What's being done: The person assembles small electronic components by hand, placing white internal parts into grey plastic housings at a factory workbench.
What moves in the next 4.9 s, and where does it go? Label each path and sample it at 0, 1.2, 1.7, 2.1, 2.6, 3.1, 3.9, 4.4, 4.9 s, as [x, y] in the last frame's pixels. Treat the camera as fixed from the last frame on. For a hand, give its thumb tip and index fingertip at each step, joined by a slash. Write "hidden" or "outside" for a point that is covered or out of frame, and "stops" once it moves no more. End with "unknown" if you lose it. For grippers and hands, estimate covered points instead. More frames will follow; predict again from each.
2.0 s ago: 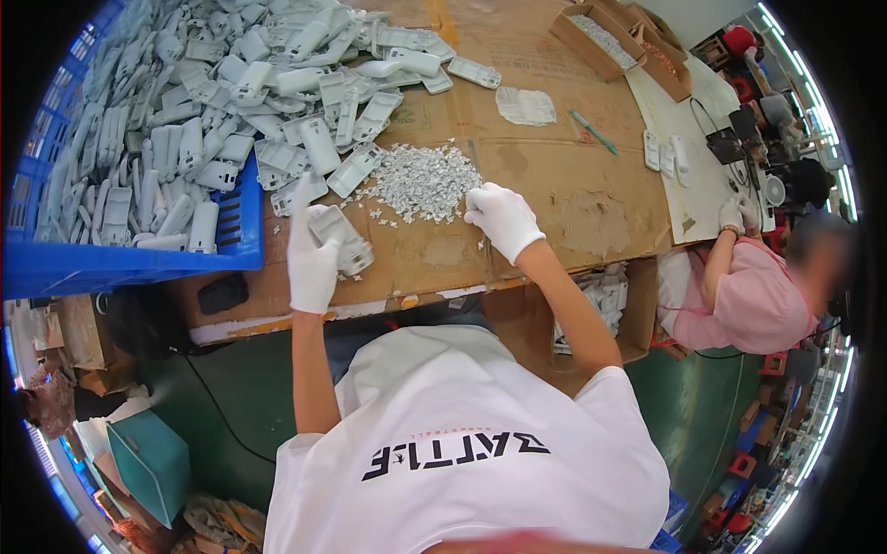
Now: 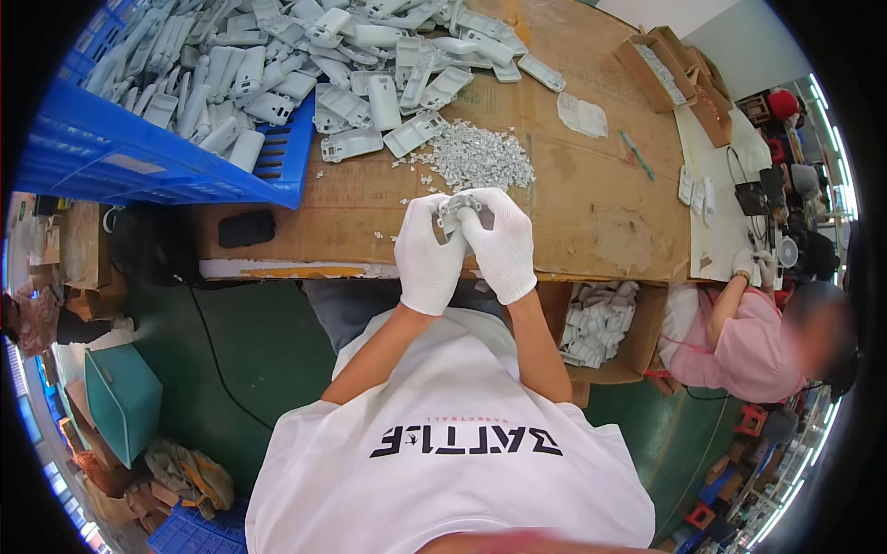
grey plastic housing: [457, 212] [464, 221] [462, 229] [476, 217] [479, 211] [487, 211] [493, 202] [610, 167] [677, 190]
left hand: [457, 222]/[446, 203] [462, 220]/[464, 212] [459, 226]/[462, 222] [465, 229]/[470, 212] [468, 220]/[471, 201] [477, 241]/[483, 200] [472, 231]/[476, 195] [457, 151]/[460, 121] [396, 118]/[401, 95]
right hand: [464, 211]/[463, 202] [480, 233]/[485, 206] [475, 240]/[481, 220] [484, 234]/[494, 212] [473, 248]/[489, 222] [487, 241]/[489, 213] [485, 241]/[479, 208] [595, 184]/[600, 165] [626, 151]/[630, 142]

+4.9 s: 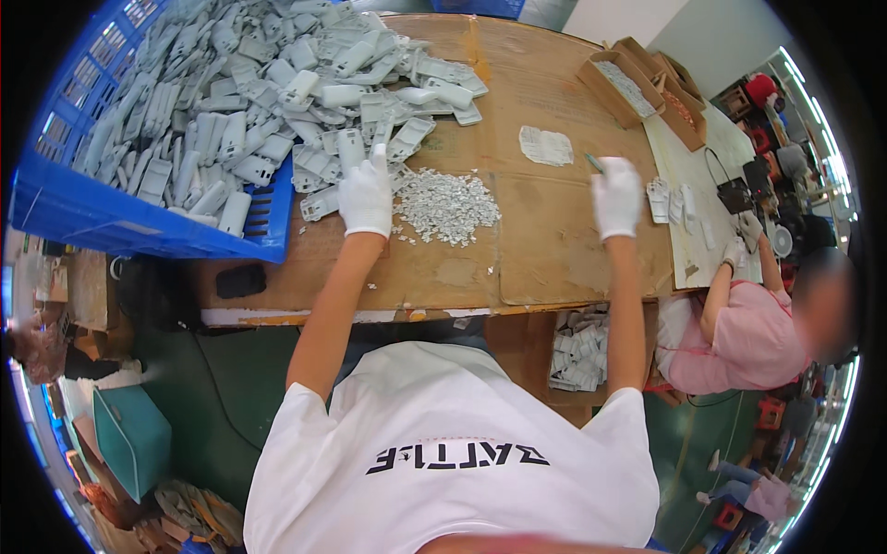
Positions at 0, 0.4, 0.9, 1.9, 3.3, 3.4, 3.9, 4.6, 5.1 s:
grey plastic housing: [381, 173] [385, 197] [391, 230] [407, 246] [416, 252] [416, 249] [416, 249] [422, 257] [427, 261]
left hand: [373, 172]/[376, 150] [394, 174]/[366, 151] [397, 238]/[389, 199] [409, 244]/[396, 220] [412, 248]/[412, 236] [411, 245]/[412, 233] [408, 242]/[406, 234] [421, 257]/[423, 243] [424, 259]/[423, 251]
right hand: [598, 176]/[602, 167] [510, 191]/[513, 190] [510, 175]/[514, 176] [417, 233]/[412, 221] [423, 244]/[422, 235] [423, 241]/[423, 236] [430, 261]/[428, 230] [443, 263]/[442, 244] [448, 267]/[446, 249]

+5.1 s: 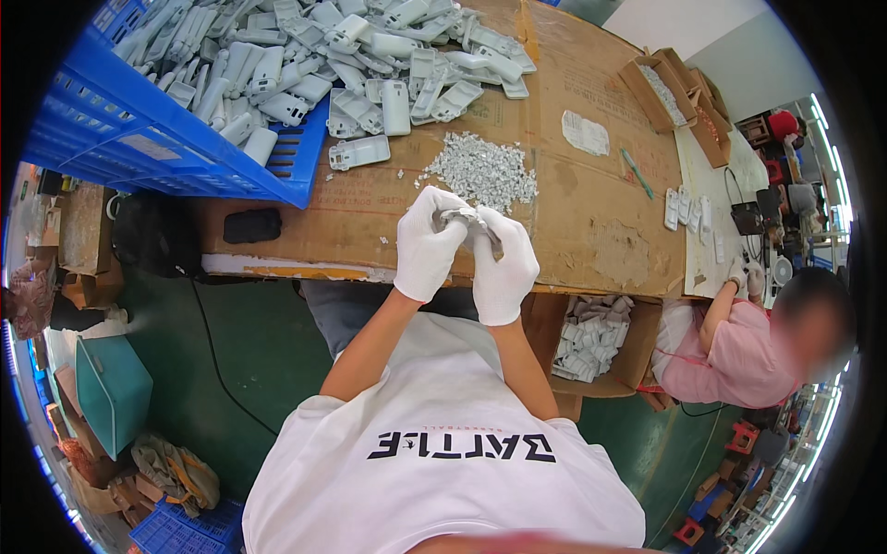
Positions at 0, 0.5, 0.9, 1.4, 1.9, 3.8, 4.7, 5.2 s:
grey plastic housing: [466, 222] [476, 212] [475, 213] [480, 214] [483, 217] [678, 239] hidden hidden
left hand: [458, 220]/[460, 211] [471, 224]/[472, 199] [467, 220]/[467, 205] [472, 228]/[480, 194] [469, 233]/[474, 203] [347, 181]/[343, 163] stops
right hand: [482, 231]/[484, 212] [487, 222]/[485, 205] [478, 218]/[469, 204] [487, 217]/[479, 205] [477, 216]/[474, 213] [673, 233]/[679, 238] [656, 210]/[662, 208] [662, 208]/[670, 207]

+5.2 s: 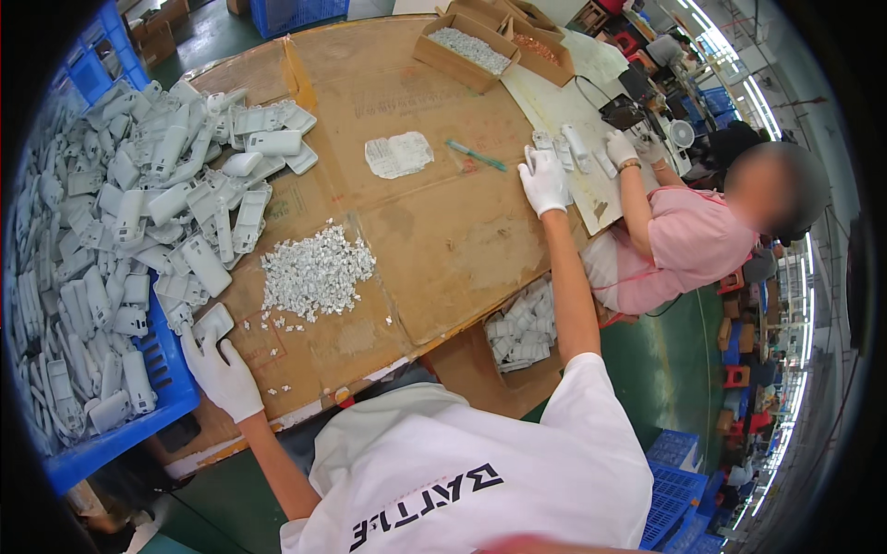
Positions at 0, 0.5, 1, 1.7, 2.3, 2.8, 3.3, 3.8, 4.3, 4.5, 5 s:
grey plastic housing: [211, 327] [211, 327] [232, 342] [237, 337] [242, 340] [314, 339] [326, 336] [323, 355] [323, 346] [328, 345] [335, 349]
left hand: [219, 343]/[208, 329] [214, 344]/[207, 333] [238, 353]/[232, 357] [241, 343]/[224, 332] [232, 345]/[229, 335] [321, 334]/[294, 298] [328, 334]/[314, 313] [324, 342]/[320, 330] [322, 328]/[317, 321] [331, 330]/[325, 319] [342, 340]/[324, 321]
right hand: [524, 163]/[533, 157] [439, 255]/[437, 233] [381, 274]/[375, 266] [395, 256]/[393, 245] [407, 250]/[410, 243] [329, 317]/[327, 315] [330, 316]/[324, 297] [332, 333]/[325, 322] [344, 332]/[329, 309] [349, 331]/[337, 306] [336, 327]/[325, 310]

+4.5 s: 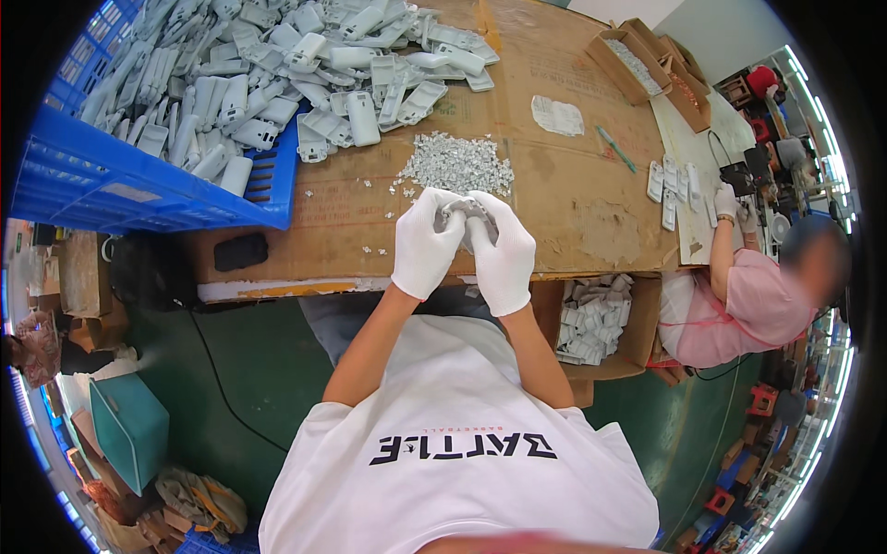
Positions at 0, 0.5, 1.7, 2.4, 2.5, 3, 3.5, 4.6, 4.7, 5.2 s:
grey plastic housing: [463, 215] [471, 216] [566, 161] [670, 182] stops
grey plastic housing: [362, 118] [362, 118] [362, 118] [371, 123] [369, 151] [363, 207] [353, 208] [426, 216] stops
left hand: [456, 216]/[456, 204] [465, 227]/[462, 199] [507, 174]/[503, 140] [379, 134]/[374, 109] [381, 159]/[376, 138] [364, 211]/[345, 182] [355, 198]/[343, 184] [435, 222]/[428, 192] [432, 223]/[426, 197] [423, 216]/[426, 199]
right hand: [475, 222]/[477, 195] [466, 213]/[464, 194] [556, 191]/[567, 190] [510, 181]/[517, 181] [504, 178]/[511, 178] [504, 181]/[499, 173] [415, 220]/[411, 216] [434, 200]/[431, 189] [435, 202]/[431, 191] [431, 210]/[440, 210]

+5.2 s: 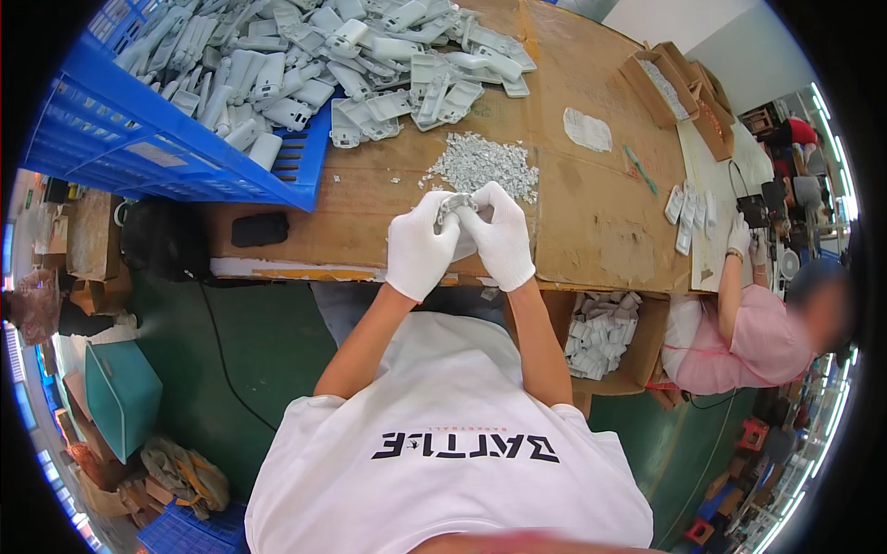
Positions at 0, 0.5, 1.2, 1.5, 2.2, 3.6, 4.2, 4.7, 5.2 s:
grey plastic housing: [459, 219] [472, 219] [470, 218] [475, 213] [485, 218] [682, 181] stops
grey plastic housing: [432, 98] [432, 98] [432, 98] hidden hidden [429, 138] [478, 227] [483, 210] [483, 203]
left hand: [451, 214]/[456, 198] [467, 214]/[471, 194] [461, 222]/[465, 199] [468, 222]/[470, 196] [472, 233]/[477, 205] [430, 158]/[412, 170] [470, 230]/[469, 199] [482, 218]/[479, 193] [476, 203]/[474, 190]
right hand: [460, 209]/[468, 210] [470, 206]/[466, 185] [471, 215]/[458, 188] [478, 216]/[462, 190] [481, 223]/[465, 199] [531, 214]/[534, 208] [542, 198]/[546, 197] [488, 204]/[498, 196] [489, 200]/[485, 184]

